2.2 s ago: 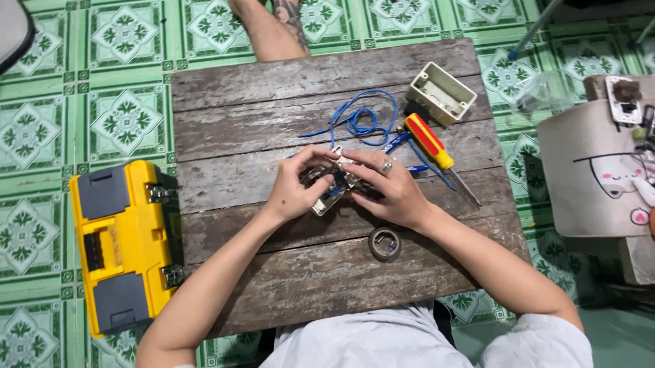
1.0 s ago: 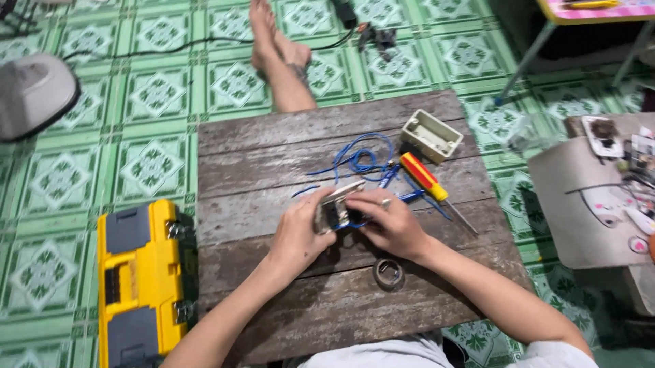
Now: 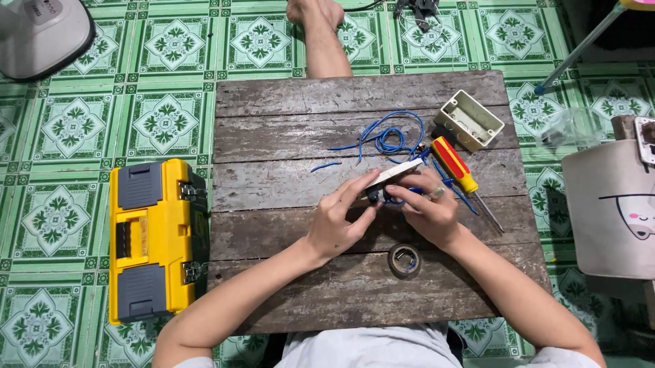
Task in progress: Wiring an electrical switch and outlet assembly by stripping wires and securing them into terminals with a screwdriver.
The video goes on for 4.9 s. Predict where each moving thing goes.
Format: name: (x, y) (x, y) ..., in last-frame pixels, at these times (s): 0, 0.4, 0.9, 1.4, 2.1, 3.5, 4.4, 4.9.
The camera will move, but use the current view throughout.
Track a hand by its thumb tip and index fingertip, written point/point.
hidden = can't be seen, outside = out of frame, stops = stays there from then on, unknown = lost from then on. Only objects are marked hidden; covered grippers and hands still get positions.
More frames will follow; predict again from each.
white switch and outlet plate: (389, 182) (386, 181) (381, 183) (368, 190) (357, 189) (352, 187) stops
low wooden plank table: (368, 199) (368, 199) (368, 199) (368, 199) (368, 199) (363, 188) (355, 191) (352, 170)
left hand: (377, 201)/(379, 172) (375, 198)/(378, 170) (378, 198)/(376, 172) (371, 201)/(368, 174) (357, 195)/(347, 171) (224, 198)/(222, 185) (205, 195)/(205, 190) (210, 172)/(215, 175)
right hand: (400, 190)/(387, 188) (396, 190)/(386, 183) (390, 193)/(381, 183) (374, 204)/(373, 183) (378, 200)/(382, 171) (508, 193)/(509, 178) (487, 184)/(479, 170) unknown

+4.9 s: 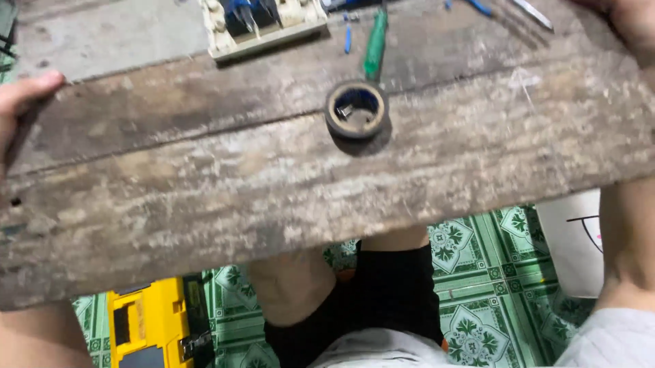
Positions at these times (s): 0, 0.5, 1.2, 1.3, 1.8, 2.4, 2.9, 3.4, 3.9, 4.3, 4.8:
low wooden plank table: (307, 66) (282, 37) (316, 12) (323, 32) (290, 101) (293, 119) (301, 138) (282, 136) (306, 114) (155, 47) (155, 47)
left hand: (49, 81)/(70, 92) (10, 69)/(23, 68) (66, 43)/(51, 34) (67, 47)/(51, 35) (102, 179)/(54, 154) (81, 241)/(52, 193) (88, 184)/(81, 200) (59, 201)/(31, 229) (81, 218)/(84, 230) (171, 139)/(151, 103) (263, 43)/(255, 26)

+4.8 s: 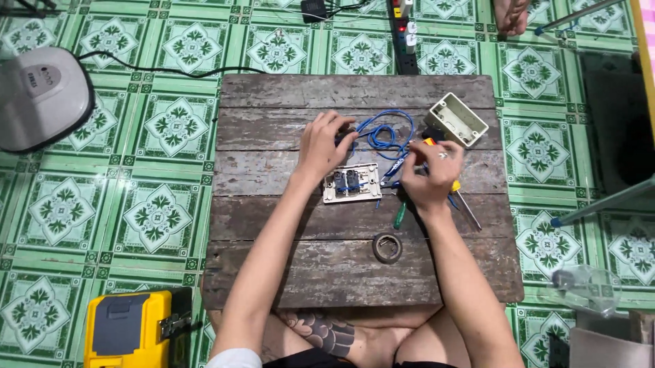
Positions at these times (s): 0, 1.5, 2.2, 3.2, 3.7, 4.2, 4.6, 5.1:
short blue wire piece: hidden (343, 154) (326, 149) (326, 149) (326, 149) (326, 149) (326, 149) hidden
left hand: (356, 135)/(353, 126) (342, 158)/(344, 149) (358, 186)/(361, 164) (356, 189)/(363, 173) (351, 193)/(360, 170) (351, 193)/(357, 164) (346, 194)/(355, 168) (349, 189)/(357, 165)
right hand: (415, 150)/(409, 144) (363, 170)/(367, 160) (427, 130)/(431, 113) (368, 201)/(374, 175) (373, 205)/(372, 166) (373, 200)/(370, 169) (370, 201)/(373, 170) (371, 205)/(381, 181)

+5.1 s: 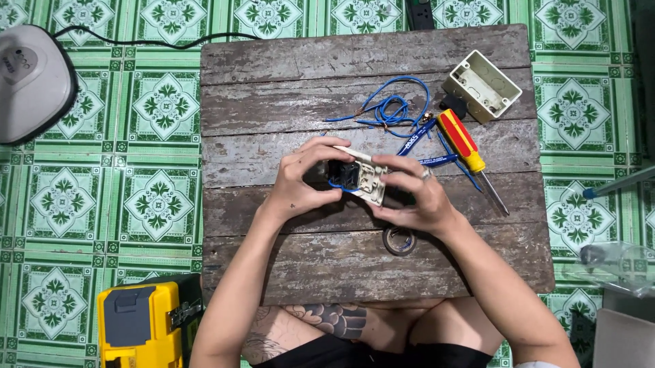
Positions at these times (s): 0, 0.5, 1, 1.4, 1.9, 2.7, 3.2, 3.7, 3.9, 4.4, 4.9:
white switch and outlet plate: (356, 176) (349, 177) (351, 176) (349, 176) (356, 173) (356, 175) (352, 176) (350, 172) (349, 162) (348, 162) (345, 197)
yellow and red screwdriver: (471, 155) (471, 155) (473, 155) (513, 141) (501, 175) (494, 176) (474, 159) (435, 131) (437, 134) (429, 132) (415, 146)
left hand: (344, 184)/(350, 158) (340, 191)/(347, 161) (340, 187)/(348, 170) (342, 189)/(348, 172) (355, 186)/(352, 170) (355, 183)/(356, 167) (360, 184)/(362, 157) (356, 163)/(357, 162) (355, 157)/(354, 156) (356, 159)/(353, 156) (360, 170)/(358, 165)
right hand: (370, 199)/(380, 175) (378, 190)/(392, 143) (480, 161)/(495, 142) (505, 158)/(514, 145) (464, 165)/(489, 153) (461, 167)/(484, 156) (440, 152)/(464, 132) (407, 141)/(425, 123) (405, 151)/(426, 139) (394, 146)/(407, 129) (372, 151)/(383, 142)

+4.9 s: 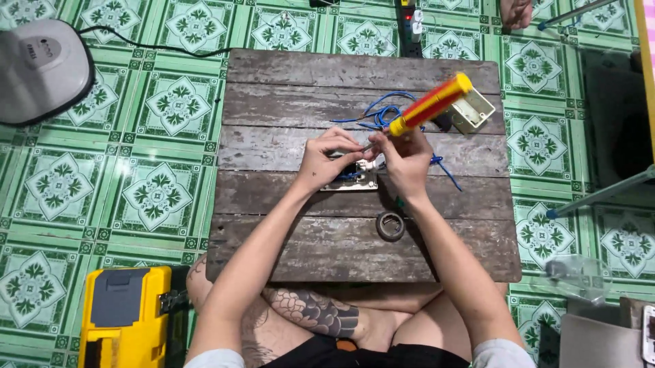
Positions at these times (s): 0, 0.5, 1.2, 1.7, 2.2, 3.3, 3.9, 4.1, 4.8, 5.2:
yellow and red screwdriver: (414, 116) (423, 119) (392, 147) (379, 151) (379, 155) (377, 159) (378, 149) (383, 144) (379, 152) (374, 147)
left hand: (363, 154)/(362, 149) (360, 183)/(358, 145) (348, 181)/(355, 157) (348, 181)/(354, 156) (347, 180)/(353, 157) (348, 191)/(356, 154) (353, 181)/(357, 151) stops
right hand: (375, 136)/(385, 129) (387, 136)/(391, 129) (365, 160)/(371, 156) (359, 166)/(362, 163) (359, 174)/(362, 166) (361, 168)/(364, 163) (363, 166)/(365, 160) (365, 164)/(366, 159) (359, 168)/(366, 168) (361, 164)/(363, 159)

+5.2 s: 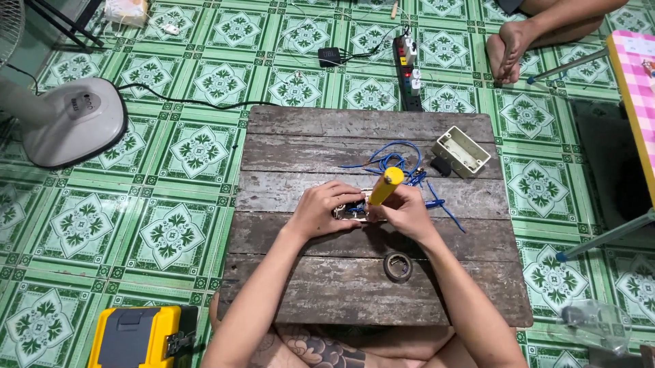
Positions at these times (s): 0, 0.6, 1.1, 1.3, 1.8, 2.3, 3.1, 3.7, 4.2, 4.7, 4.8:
white switch and outlet plate: (353, 208) (357, 205) (359, 204) (358, 205) (360, 204) (359, 204) (360, 214) (365, 203) (367, 201) (367, 208) (367, 208)
yellow and red screwdriver: (382, 191) (385, 195) (389, 205) (388, 192) (392, 182) (388, 198) (392, 193) (381, 193) (389, 200) stops
right hand: (369, 207)/(371, 202) (372, 207)/(372, 203) (370, 211)/(376, 210) (372, 206)/(375, 207) (376, 203)/(376, 201) (370, 207)/(378, 209) (383, 198)/(411, 160) (389, 194)/(392, 173) (426, 203)/(399, 195) (394, 206)/(410, 188) (392, 204)/(405, 191)

